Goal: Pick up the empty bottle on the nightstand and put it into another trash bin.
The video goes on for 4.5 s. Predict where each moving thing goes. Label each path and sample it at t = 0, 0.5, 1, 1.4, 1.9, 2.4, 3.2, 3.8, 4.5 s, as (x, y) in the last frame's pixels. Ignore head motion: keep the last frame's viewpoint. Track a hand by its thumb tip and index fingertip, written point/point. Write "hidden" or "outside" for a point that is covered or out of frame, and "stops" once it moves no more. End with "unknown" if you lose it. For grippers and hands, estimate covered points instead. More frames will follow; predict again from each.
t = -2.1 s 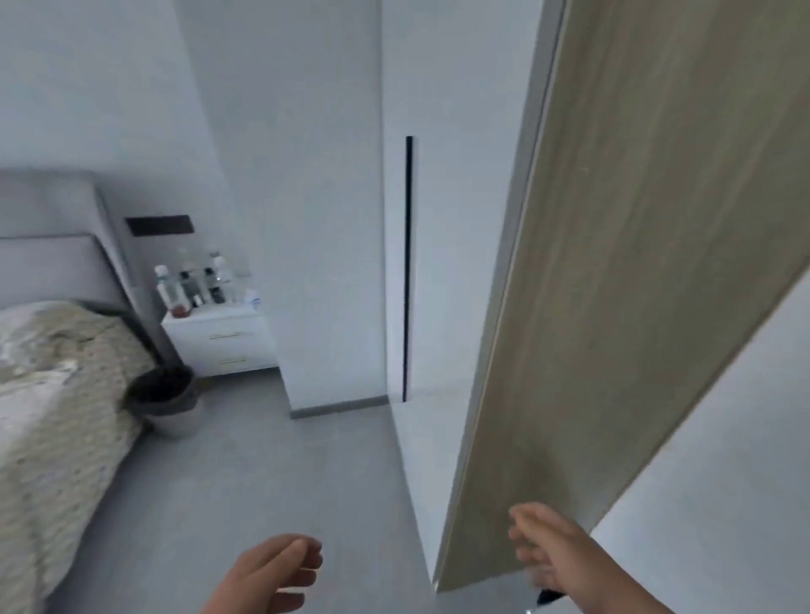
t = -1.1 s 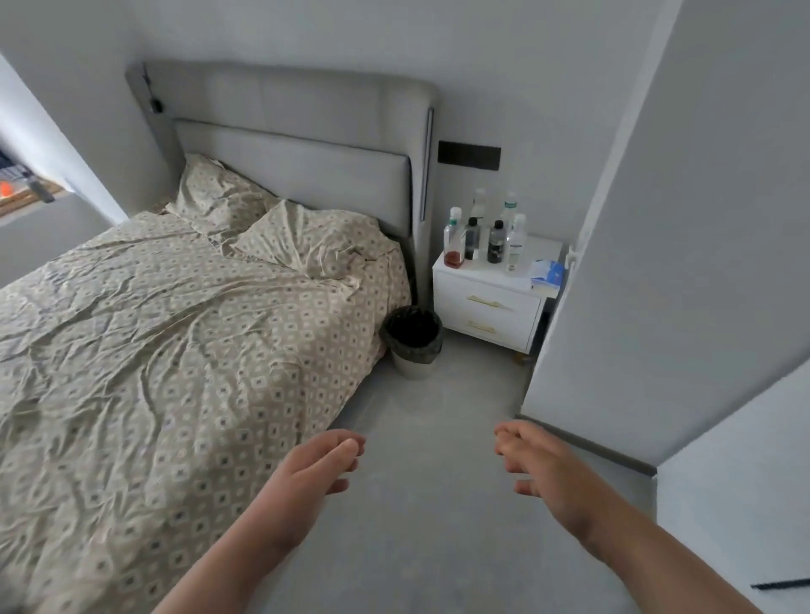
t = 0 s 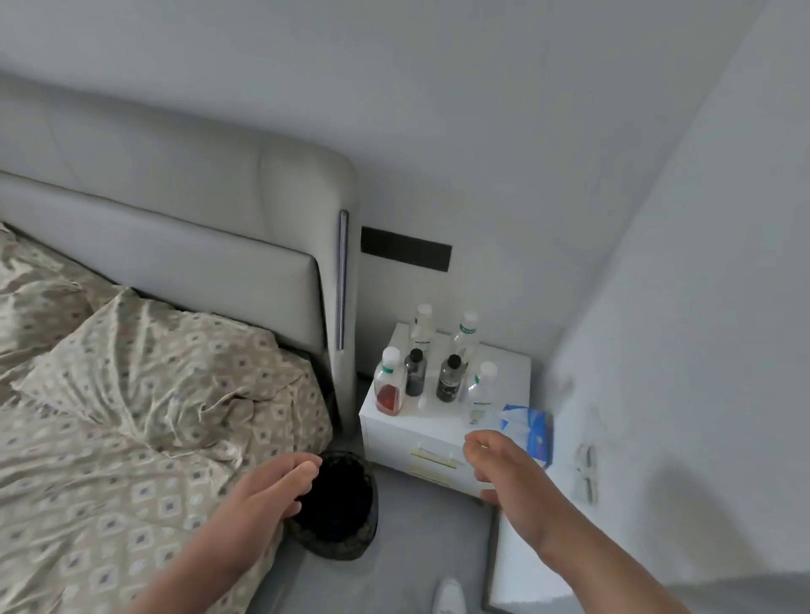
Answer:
white-capped bottle with reddish tea: (389, 382) (389, 382) (394, 377) (370, 372) (300, 443) (320, 474) hidden hidden hidden
empty clear bottle with green neck band: (481, 394) (481, 394) (472, 392) (456, 391) (352, 439) (340, 471) (338, 481) hidden hidden
left hand: (309, 469)/(328, 465) (395, 325)/(390, 328) (399, 352)/(389, 341) (362, 352)/(358, 337) (296, 409)/(284, 398) (320, 461)/(307, 460) (306, 493)/(306, 485) (343, 405)/(347, 405) (416, 352)/(412, 345)
right hand: (466, 442)/(454, 444) (495, 326)/(494, 338) (477, 371)/(480, 362) (456, 360)/(463, 348) (348, 417)/(354, 405) (329, 460)/(331, 447) (332, 478)/(335, 464) (345, 398)/(342, 392) (450, 357)/(447, 358)

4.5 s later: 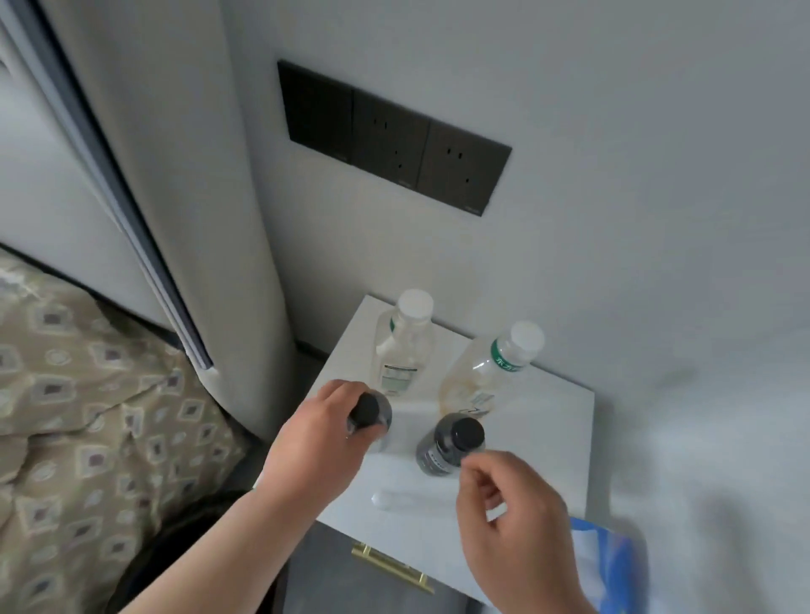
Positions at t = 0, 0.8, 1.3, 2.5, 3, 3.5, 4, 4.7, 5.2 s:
dark bottle with black cap: (371, 415) (132, 604) hidden hidden hidden hidden hidden hidden hidden
small clear vial with white top: (386, 501) (216, 572) (243, 566) hidden hidden hidden hidden hidden hidden
dark bottle with black cap and white lettering: (448, 444) (448, 444) (448, 444) (448, 444) (448, 444) (446, 438) (334, 511) (245, 563) (257, 534)
clear bottle with white and green label: (402, 343) (402, 343) (402, 343) (402, 343) (402, 343) (400, 342) (44, 528) outside (193, 594)
left hand: (382, 415)/(376, 394) (102, 612)/(76, 601) (173, 609)/(173, 608) (201, 570)/(199, 573) (393, 464)/(367, 418) (434, 332)/(417, 301) outside/(18, 490) (133, 587)/(122, 601) (185, 563)/(160, 560)
right hand: (469, 473)/(460, 468) (195, 587)/(204, 586) (233, 575)/(235, 583) (216, 570)/(222, 560) (497, 481)/(508, 453) (452, 442)/(476, 431) (297, 560)/(324, 514) (187, 582)/(201, 558) (206, 568)/(224, 558)

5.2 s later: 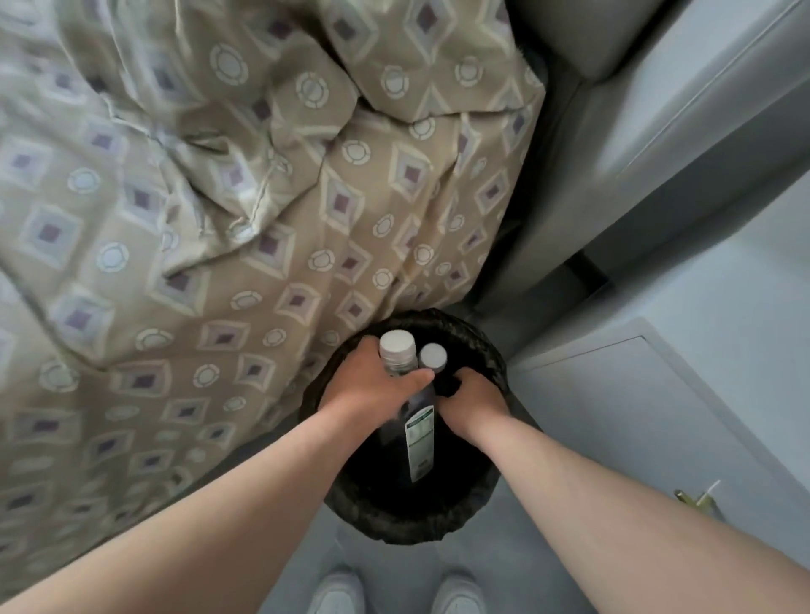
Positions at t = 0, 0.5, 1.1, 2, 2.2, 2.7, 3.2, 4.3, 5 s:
trash bin with black liner: (408, 430) (408, 430) (408, 430) (408, 430) (408, 430) (408, 430) (408, 430) (415, 429) (443, 439)
clear bottle with white and green label: (408, 408) (416, 413) (460, 477) stops
clear tea bottle with illustrated label: outside outside outside outside outside hidden (546, 380) (443, 416) (443, 416)
left hand: (432, 369)/(394, 350) (427, 377)/(403, 350) (772, 294)/(783, 292) outside outside (785, 412)/(790, 332) (342, 468)/(333, 449) (326, 406)/(335, 401) (238, 478)/(257, 445)
right hand: (428, 390)/(440, 390) (456, 397)/(453, 373) outside unknown

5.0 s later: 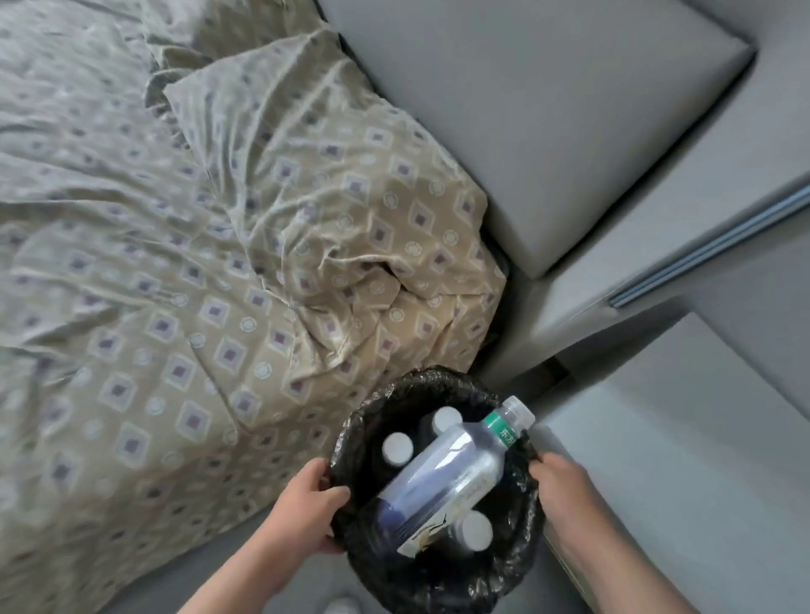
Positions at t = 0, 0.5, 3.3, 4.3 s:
trash bin with black liner: (437, 491) outside hidden hidden
left hand: (342, 501)/(350, 485) outside/(112, 589) unknown
right hand: (527, 477)/(517, 486) (667, 422)/(625, 443) unknown

